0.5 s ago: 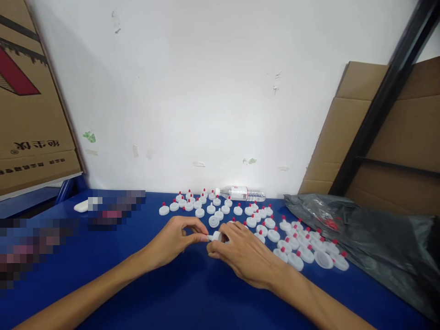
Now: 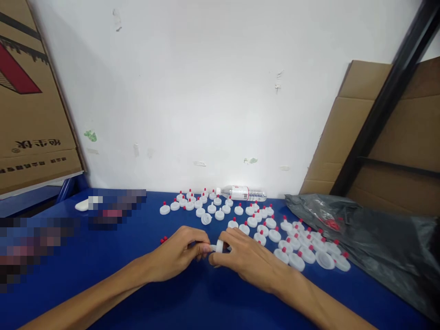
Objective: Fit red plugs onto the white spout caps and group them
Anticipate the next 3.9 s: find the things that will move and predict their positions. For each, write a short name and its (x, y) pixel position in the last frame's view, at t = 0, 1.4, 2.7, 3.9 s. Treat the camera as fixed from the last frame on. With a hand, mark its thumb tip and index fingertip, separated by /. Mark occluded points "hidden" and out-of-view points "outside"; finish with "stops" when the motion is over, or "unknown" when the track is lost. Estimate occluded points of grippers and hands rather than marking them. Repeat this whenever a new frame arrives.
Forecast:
white spout cap: (206, 218) hidden (208, 225) (218, 236)
left hand: (212, 245)/(204, 261) (200, 237)/(217, 218) (208, 234)/(212, 215) (177, 242)/(178, 242)
right hand: (219, 256)/(210, 263) (224, 249)/(221, 248) (216, 256)/(202, 231) (224, 243)/(219, 244)

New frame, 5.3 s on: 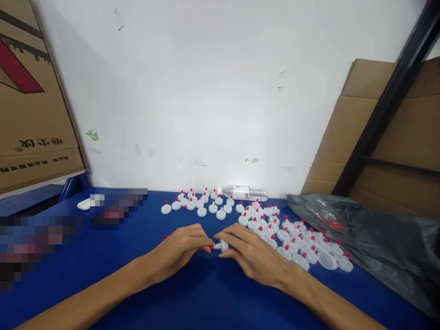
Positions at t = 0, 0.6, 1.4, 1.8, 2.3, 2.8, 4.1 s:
white spout cap: (223, 246) (223, 248) (222, 247) (222, 240) (225, 241) (233, 233) hidden
white spout cap: (221, 214) (221, 214) (221, 214) (221, 214) (221, 214) (221, 214) (215, 237)
small red plug: (211, 247) (213, 248) (213, 247) (215, 238) (225, 236) hidden hidden
left hand: (203, 242)/(215, 251) (205, 243)/(216, 253) (203, 242)/(213, 253) (207, 234)/(212, 235) (179, 237)/(179, 232) (179, 240)/(179, 238) (200, 226)/(199, 227)
right hand: (224, 252)/(214, 241) (227, 254)/(212, 240) (225, 253)/(213, 238) (221, 246)/(216, 239) (225, 241)/(223, 240) (232, 234)/(228, 236) (215, 243)/(208, 238)

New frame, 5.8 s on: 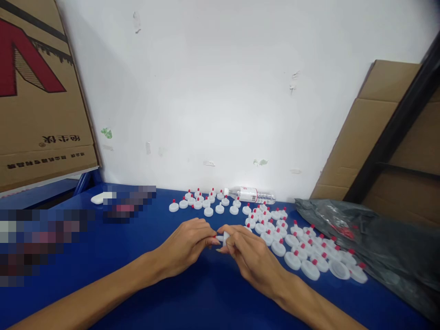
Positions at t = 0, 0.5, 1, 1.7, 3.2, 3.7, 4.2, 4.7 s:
white spout cap: (224, 238) (223, 238) (218, 244) (216, 247) (218, 248) (218, 248) (213, 247) (217, 244)
left hand: (219, 239)/(212, 250) (218, 238)/(212, 249) (216, 239)/(204, 250) (213, 242)/(207, 255) (197, 211)/(203, 210) (189, 214)/(196, 208) stops
right hand: (230, 245)/(225, 253) (227, 245)/(223, 252) (218, 251)/(217, 255) (218, 255)/(217, 258) (217, 255)/(212, 248) (224, 250)/(213, 247) (213, 266)/(210, 254) (216, 257)/(215, 252)

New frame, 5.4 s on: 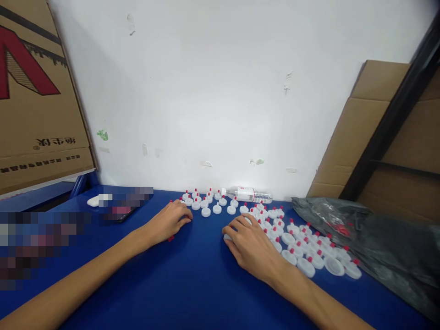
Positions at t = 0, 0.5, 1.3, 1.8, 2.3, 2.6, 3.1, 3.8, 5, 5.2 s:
white spout cap: (228, 237) (237, 230) hidden hidden hidden hidden hidden hidden hidden hidden
white spout cap: (231, 210) (231, 210) (231, 210) (231, 210) (231, 217) (230, 221) (224, 223) (220, 230) (222, 224) (221, 227)
small red plug: hidden hidden hidden hidden (194, 217) hidden hidden hidden (211, 224) (210, 227)
left hand: (191, 219)/(192, 222) (190, 218)/(194, 222) (191, 219)/(192, 224) (193, 219)/(195, 224) (195, 221)/(199, 220) (197, 221)/(202, 220) (205, 224)/(211, 223) (210, 232)/(217, 229) (211, 225)/(211, 230) (210, 228)/(211, 233)
right hand: (227, 237)/(225, 238) (238, 231)/(236, 231) (245, 224)/(243, 220) (228, 226)/(224, 208) (224, 230)/(223, 217) (229, 224)/(223, 221) (226, 231)/(222, 214) (221, 240)/(216, 225) (219, 231)/(222, 215) (217, 235)/(220, 220)

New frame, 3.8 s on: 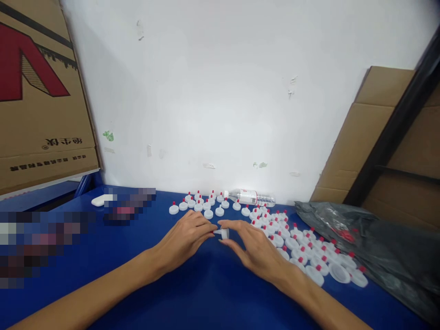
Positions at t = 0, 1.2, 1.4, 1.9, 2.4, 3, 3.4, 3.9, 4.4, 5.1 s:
white spout cap: (224, 233) (226, 227) (225, 229) (225, 235) (226, 236) (224, 242) (228, 230) (222, 238) (242, 231) hidden
white spout cap: (208, 214) (208, 214) (208, 214) (208, 214) (208, 214) (208, 214) (208, 214) (209, 214) (207, 232) (226, 232)
left hand: (214, 234)/(220, 231) (215, 228)/(214, 232) (213, 231)/(214, 235) (212, 232)/(210, 245) (210, 234)/(210, 247) (216, 236)/(210, 251) (210, 225)/(208, 234) (200, 222)/(217, 210) (210, 225)/(214, 225) (186, 222)/(183, 227)
right hand: (225, 242)/(219, 228) (223, 233)/(225, 217) (221, 238)/(224, 223) (221, 243)/(227, 233) (222, 244)/(230, 243) (232, 247)/(225, 254) (228, 239)/(214, 232) (227, 239)/(220, 237) (233, 229)/(236, 228) (224, 239)/(222, 225)

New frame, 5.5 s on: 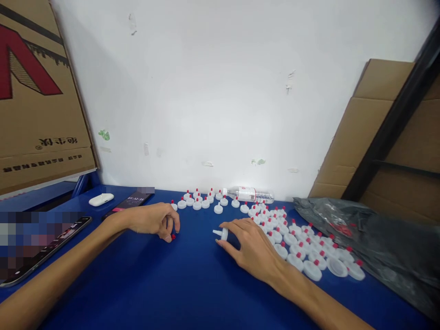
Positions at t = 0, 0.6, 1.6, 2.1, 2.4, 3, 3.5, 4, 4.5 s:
white spout cap: (223, 234) (223, 235) (222, 234) (223, 238) (224, 239) (222, 245) (229, 230) (225, 237) (237, 233)
small red plug: (173, 237) (186, 235) (211, 232) (213, 237) (213, 238) (218, 231) (222, 227) (228, 230) hidden
left hand: (172, 243)/(176, 236) (190, 240)/(185, 238) (213, 235)/(215, 232) (213, 236)/(210, 244) (212, 238)/(209, 249) (215, 240)/(210, 254) (194, 230)/(176, 237) (194, 237)/(185, 245) (198, 234)/(200, 240)
right hand: (220, 241)/(218, 228) (220, 241)/(218, 228) (219, 241)/(216, 228) (220, 247)/(215, 231) (221, 250)/(215, 232) (222, 248)/(213, 235) (227, 234)/(222, 227) (228, 234)/(225, 235) (232, 229)/(225, 226)

